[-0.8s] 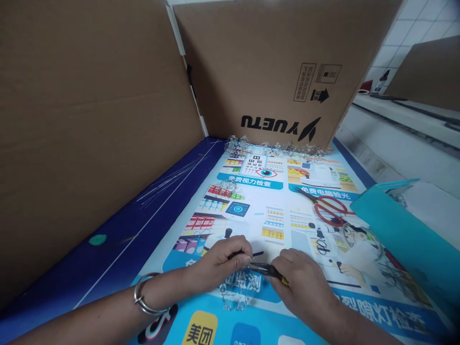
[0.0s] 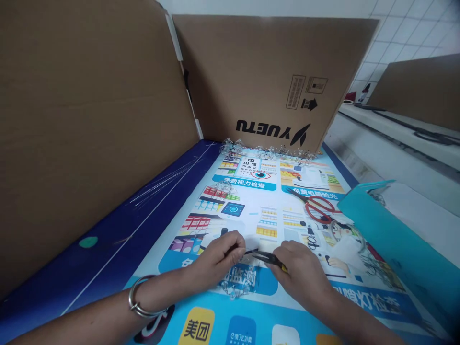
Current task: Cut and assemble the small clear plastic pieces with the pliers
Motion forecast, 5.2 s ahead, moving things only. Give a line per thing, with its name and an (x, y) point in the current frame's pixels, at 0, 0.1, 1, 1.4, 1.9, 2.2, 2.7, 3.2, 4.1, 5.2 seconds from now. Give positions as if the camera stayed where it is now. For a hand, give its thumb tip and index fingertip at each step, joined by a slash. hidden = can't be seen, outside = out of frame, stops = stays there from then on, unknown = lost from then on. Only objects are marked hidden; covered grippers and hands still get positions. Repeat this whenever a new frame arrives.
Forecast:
black and yellow pliers: (270, 259) (274, 260) (275, 271) (277, 275) (277, 274) (275, 273) (270, 273) (268, 274) (264, 275) (274, 278)
clear bead and wire ornament on a black clip: (238, 275) (238, 275) (242, 282) (244, 282) (246, 284) (248, 286) (252, 289) (256, 289) (253, 291) (250, 292)
left hand: (244, 247)/(241, 256) (243, 247)/(241, 254) (245, 253)/(244, 263) (246, 256)/(245, 267) (247, 261)/(246, 270) (247, 264)/(248, 271) (240, 271)/(244, 275) (245, 268)/(245, 275) (241, 269)/(244, 273) (244, 271)/(248, 277)
right hand: (273, 262)/(277, 265) (276, 264)/(281, 268) (279, 278)/(288, 281) (278, 285)/(292, 291) (276, 284)/(293, 288) (280, 279)/(289, 283) (290, 280)/(284, 283) (289, 281)/(281, 284) (284, 280)/(277, 284) (280, 282)/(287, 286)

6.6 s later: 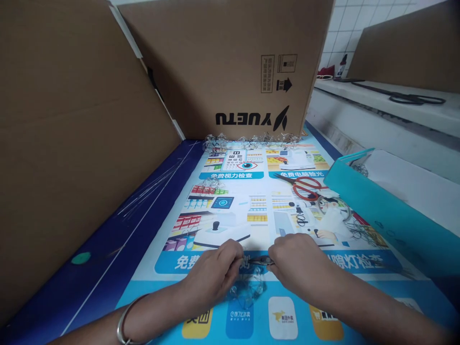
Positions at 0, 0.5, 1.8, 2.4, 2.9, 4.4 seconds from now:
black and yellow pliers: (265, 262) (267, 264) (266, 266) (266, 258) (263, 250) (262, 258)
clear bead and wire ornament on a black clip: (247, 282) (246, 282) (244, 282) (242, 276) (239, 267) (240, 272)
left hand: (237, 260)/(241, 263) (239, 262)/(247, 261) (237, 260)/(243, 265) (235, 252)/(239, 257) (234, 248)/(238, 252) (238, 256)/(239, 261)
right hand: (272, 264)/(282, 268) (273, 268)/(282, 269) (274, 266)/(283, 271) (271, 261)/(279, 264) (270, 252)/(273, 253) (268, 263)/(272, 263)

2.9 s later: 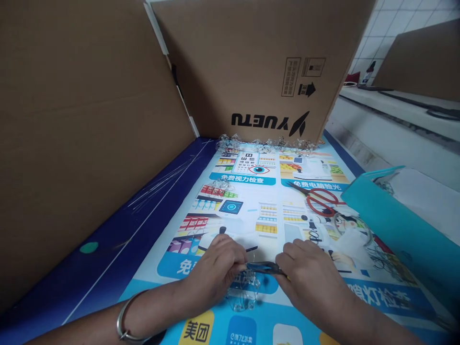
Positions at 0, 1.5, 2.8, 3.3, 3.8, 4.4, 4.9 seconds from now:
black and yellow pliers: (271, 268) (269, 278) (271, 288) (272, 277) (270, 273) stops
clear bead and wire ornament on a black clip: (244, 285) (246, 292) (234, 303) (241, 285) (242, 283) (245, 288) (247, 288)
left hand: (241, 263)/(245, 268) (245, 274)/(245, 279) (241, 275)/(243, 281) (237, 267)/(237, 272) (238, 267)/(242, 269) stops
right hand: (279, 272)/(282, 273) (276, 284)/(281, 285) (271, 310)/(293, 306) (272, 288)/(283, 288) (275, 278)/(279, 278) (272, 280)/(278, 280) (275, 278)/(278, 278)

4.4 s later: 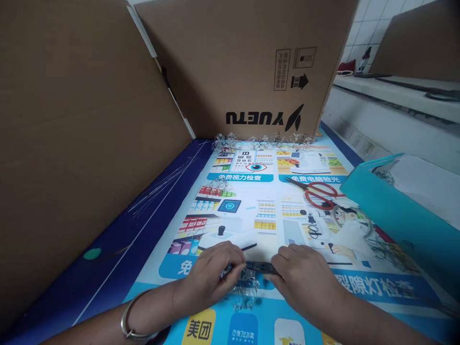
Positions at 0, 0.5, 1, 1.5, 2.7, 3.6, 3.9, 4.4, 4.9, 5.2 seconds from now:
black and yellow pliers: (267, 268) (266, 269) (265, 268) (264, 268) (266, 276) (265, 272) (265, 271) (266, 276) (268, 280) (273, 269)
clear bead and wire ornament on a black clip: (244, 285) (247, 285) (247, 284) (247, 285) (248, 281) (251, 277) stops
right hand: (271, 276)/(277, 276) (275, 273)/(277, 273) (272, 273)/(277, 274) (279, 274)/(278, 274) (274, 287)/(278, 284) (282, 285)/(275, 282) (277, 282)/(275, 282) (272, 286)/(277, 288) (269, 289)/(279, 300) (276, 279)/(281, 281)

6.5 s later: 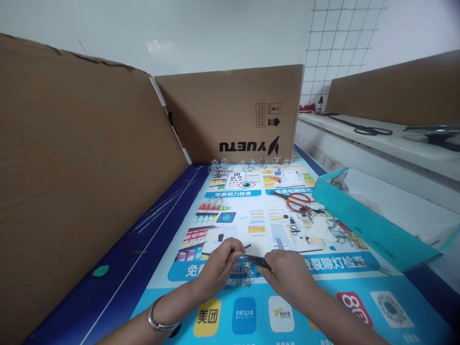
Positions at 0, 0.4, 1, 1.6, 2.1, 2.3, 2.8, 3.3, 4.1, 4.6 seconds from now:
black and yellow pliers: (261, 262) (263, 255) (265, 251) (265, 252) (266, 245) (266, 247) (265, 250) (265, 251) (266, 245) (270, 243)
clear bead and wire ornament on a black clip: (241, 269) (241, 265) (238, 258) stops
left hand: (240, 252)/(241, 256) (239, 247)/(241, 248) (234, 238)/(238, 243) (231, 235)/(235, 238) (189, 230)/(189, 234) (190, 241)/(188, 241) (195, 237)/(193, 241) (196, 231)/(194, 236) (194, 229)/(194, 233) (243, 230)/(242, 234)
right hand: (262, 268)/(271, 269) (265, 260)/(273, 264) (263, 253)/(269, 258) (261, 254)/(269, 259) (263, 252)/(263, 247) (263, 255)/(263, 247) (261, 257)/(263, 250) (260, 258)/(261, 251) (263, 250)/(262, 249) (266, 246)/(267, 248)

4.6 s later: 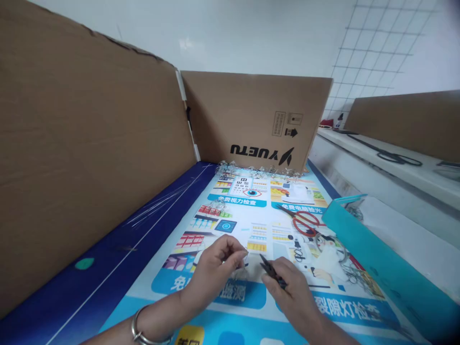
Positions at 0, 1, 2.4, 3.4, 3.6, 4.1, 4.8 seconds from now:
black and yellow pliers: (272, 271) (273, 267) (271, 271) (261, 267) (260, 267) (259, 269) (253, 262)
clear bead and wire ornament on a black clip: (237, 278) (237, 278) (237, 278) (234, 275) (233, 277) (230, 282) (228, 279)
left hand: (243, 251)/(242, 254) (256, 262)/(254, 256) (249, 248)/(245, 262) (227, 257)/(230, 260) (229, 254)/(229, 261) (229, 262)/(228, 269) (232, 251)/(231, 261)
right hand: (267, 275)/(267, 277) (269, 273)/(276, 284) (266, 276)/(274, 289) (259, 271)/(260, 263) (259, 271)/(259, 263) (258, 273)/(259, 265) (253, 267)/(253, 260)

